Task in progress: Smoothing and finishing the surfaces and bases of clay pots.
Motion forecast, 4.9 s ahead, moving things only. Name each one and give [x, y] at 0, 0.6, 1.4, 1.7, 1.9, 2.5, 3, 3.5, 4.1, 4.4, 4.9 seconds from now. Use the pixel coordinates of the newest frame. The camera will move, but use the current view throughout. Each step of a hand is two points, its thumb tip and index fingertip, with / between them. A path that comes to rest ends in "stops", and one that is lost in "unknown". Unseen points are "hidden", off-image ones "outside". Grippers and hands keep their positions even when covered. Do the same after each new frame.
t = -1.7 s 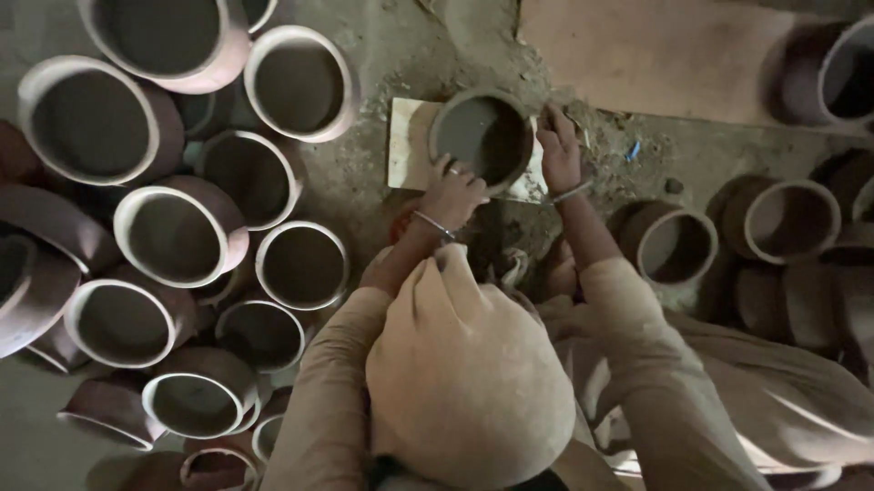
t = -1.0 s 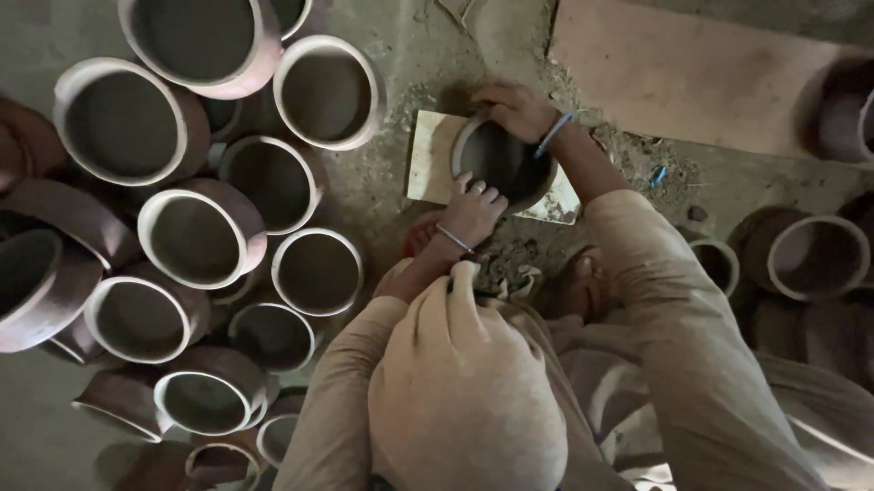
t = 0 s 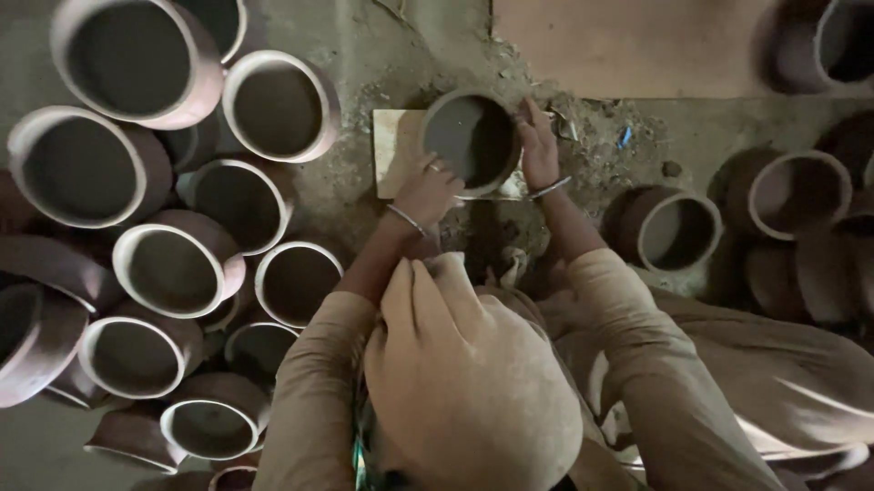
shallow unfired clay pot: [471, 142] [473, 148] [472, 134] [478, 132] [471, 141] [459, 119] [476, 119] [472, 117] [461, 113] [462, 132] [459, 122]
metal ring scraper: hidden hidden hidden hidden hidden [503, 166] hidden hidden [535, 156] [530, 142] [521, 118]
left hand: [461, 200]/[459, 183] [463, 191]/[463, 191] [487, 141]/[466, 76] [455, 172]/[438, 121] [447, 183]/[446, 169] [471, 171]/[466, 168] [461, 171]/[462, 167] [465, 168]/[464, 166] [471, 173]/[477, 156] [430, 168]/[428, 154] [439, 173]/[436, 169]
right hand: [527, 123]/[530, 96] [453, 109]/[434, 88] [535, 121]/[544, 83] [496, 82]/[505, 47] [428, 108]/[431, 86] [498, 159]/[515, 134] [518, 78]/[514, 57] [452, 86]/[442, 73] [511, 150]/[533, 122] [443, 100]/[445, 61] [502, 128]/[510, 85]

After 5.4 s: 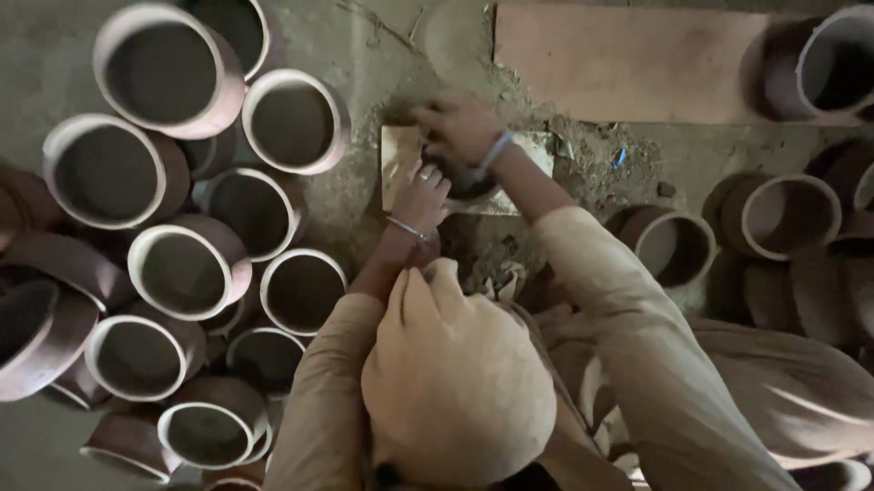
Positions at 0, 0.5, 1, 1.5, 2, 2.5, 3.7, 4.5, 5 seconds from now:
shallow unfired clay pot: [464, 161] [457, 158] [461, 164] [497, 153] [480, 171] [466, 179] [466, 186] [475, 172] [473, 173]
metal ring scraper: [519, 141] [511, 136] [504, 223] [516, 187] [487, 154] [483, 158] [478, 167] [493, 162] [480, 157]
left hand: [452, 204]/[446, 193] [459, 212]/[448, 203] [482, 200]/[482, 191] [496, 173]/[503, 152] [472, 187]/[488, 163] [446, 146]/[472, 145] [456, 148]/[473, 146] [432, 131]/[483, 141] [423, 141]/[478, 133]
right hand: [430, 148]/[418, 113] [495, 145]/[500, 116] [490, 218]/[511, 195] [497, 187]/[532, 162] [470, 162]/[501, 128] [473, 176]/[487, 135] [468, 181]/[484, 141] [473, 171]/[493, 143] [464, 164]/[495, 129]

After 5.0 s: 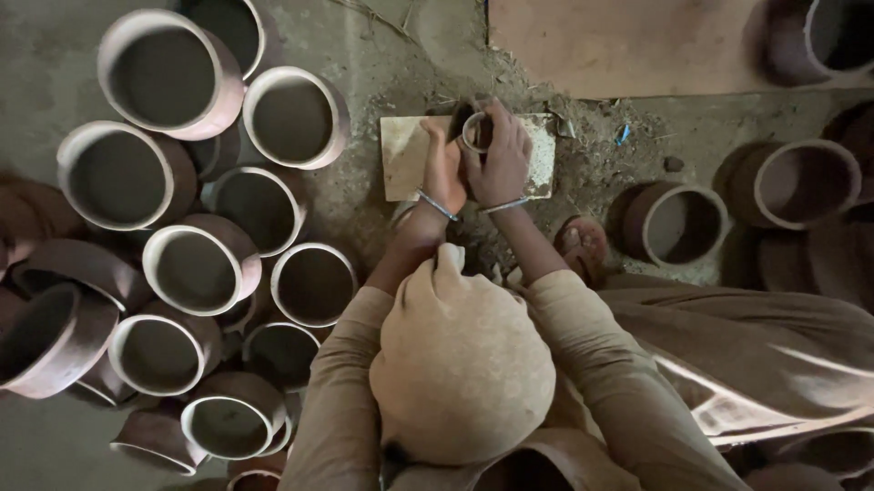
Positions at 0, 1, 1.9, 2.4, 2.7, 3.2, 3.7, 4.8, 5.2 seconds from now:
shallow unfired clay pot: [472, 150] [474, 152] [546, 164] [546, 176] [535, 165] [540, 197] [541, 189] [570, 191] [538, 207]
metal ring scraper: [478, 132] [485, 101] [617, 127] [571, 200] [595, 210] [584, 224] [631, 222] [643, 130] [561, 205]
left hand: [419, 121]/[476, 109] [427, 132]/[488, 134] [549, 169]/[557, 142] [553, 252]/[565, 182] [546, 237]/[550, 173] [533, 208]/[537, 165] [514, 195]/[518, 152] [553, 191]/[528, 200] [515, 159]/[559, 169]
right hand: [461, 141]/[491, 101] [467, 99]/[481, 85] [605, 130]/[624, 89] [542, 218]/[595, 155] [577, 225]/[613, 169] [556, 242]/[610, 183] [591, 234]/[632, 190] [655, 127]/[647, 106] [537, 224]/[580, 166]

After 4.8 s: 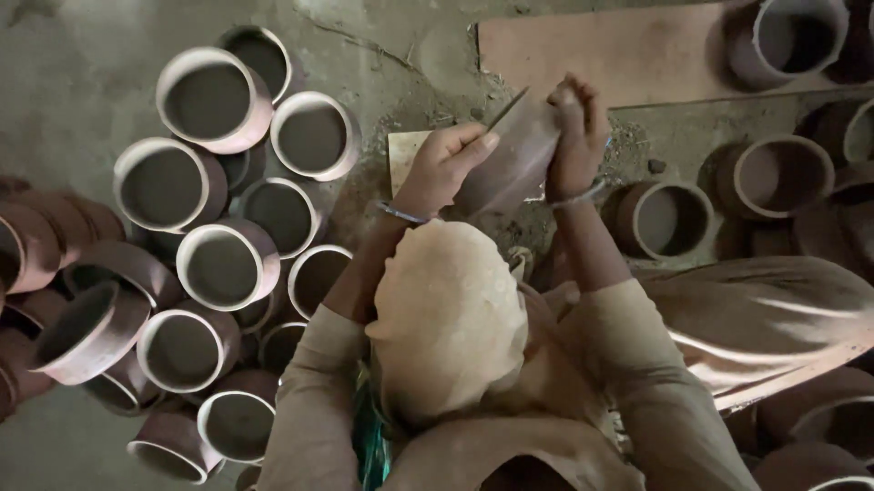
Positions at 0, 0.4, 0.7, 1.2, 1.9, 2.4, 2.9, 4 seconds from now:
shallow unfired clay pot: [512, 153] [483, 157] [479, 159] [469, 154] [458, 143] [471, 151] [498, 146] [476, 141]
metal ring scraper: [563, 104] [498, 151] [489, 159] [484, 145] [472, 161] [512, 124] [553, 87] [524, 153]
left hand: [491, 142]/[479, 161] [458, 119]/[497, 131] [475, 143]/[494, 142] [422, 114]/[476, 131] [450, 126]/[459, 141] [452, 136]/[447, 157] [490, 139]/[495, 138] [458, 127]/[464, 129]
right hand: [567, 97]/[563, 88] [485, 173]/[502, 115] [481, 184]/[491, 122] [474, 156]/[487, 117] [460, 177]/[477, 128] [492, 103]/[490, 87] [550, 92]/[550, 73] [511, 169]/[528, 112]

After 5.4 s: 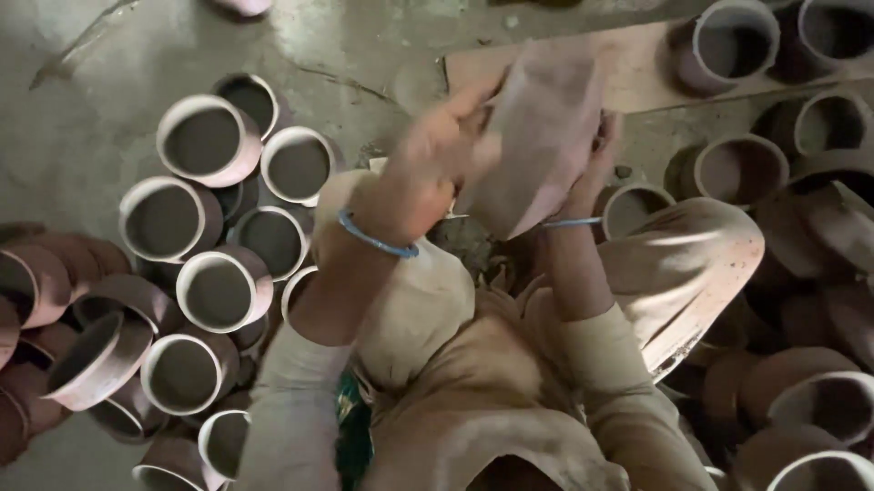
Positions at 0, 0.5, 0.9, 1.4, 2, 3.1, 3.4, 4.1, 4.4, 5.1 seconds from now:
shallow unfired clay pot: [535, 136] [473, 151] [493, 174] [492, 193] [528, 177] [484, 206] [490, 220] [512, 177] [503, 185] [532, 188]
metal ring scraper: hidden [614, 131] [571, 191] [539, 208] [598, 176] [536, 207] [516, 223] [595, 191] [585, 205] [627, 237]
left hand: [475, 122]/[507, 92] [387, 143]/[417, 125] [407, 140]/[445, 128] [449, 137]/[476, 146] [466, 157]/[488, 148] [442, 147]/[467, 162] [462, 155]/[487, 167] [438, 162]/[469, 149] [435, 137]/[467, 132] [461, 144]/[489, 137]
right hand: [613, 117]/[580, 101] [616, 143]/[611, 118] [545, 196]/[580, 154] [521, 229]/[533, 173] [614, 170]/[584, 146] [519, 235]/[523, 177] [509, 242]/[496, 194] [594, 193]/[592, 171] [556, 211]/[585, 172] [595, 235]/[633, 207]

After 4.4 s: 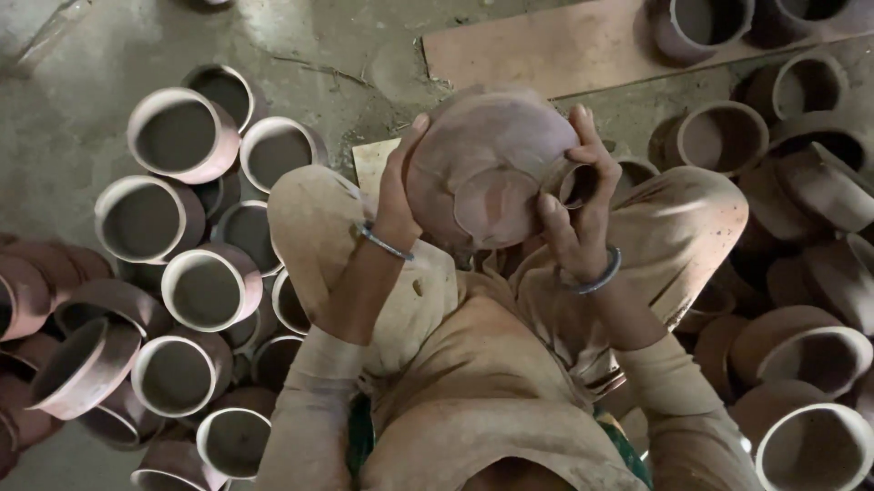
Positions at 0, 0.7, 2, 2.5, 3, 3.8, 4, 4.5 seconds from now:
shallow unfired clay pot: [490, 168] [519, 169] [518, 183] [517, 183] [540, 174] [536, 186] [553, 175] [541, 179]
metal ring scraper: [576, 184] [621, 214] [579, 204] [546, 200] [626, 207] [528, 190] [636, 211] [594, 195]
left hand: [415, 122]/[449, 114] [443, 128]/[472, 118] [502, 106]/[526, 116] [510, 108]/[528, 109] [512, 95]/[532, 107] [506, 100]/[536, 105] [524, 94]/[546, 107] [520, 101]/[543, 116]
right hand: [547, 192]/[575, 149] [588, 214]/[626, 183] [545, 232]/[565, 170] [528, 233]/[526, 167] [589, 219]/[634, 173] [515, 210]/[511, 161] [585, 217]/[623, 180] [562, 211]/[592, 155]

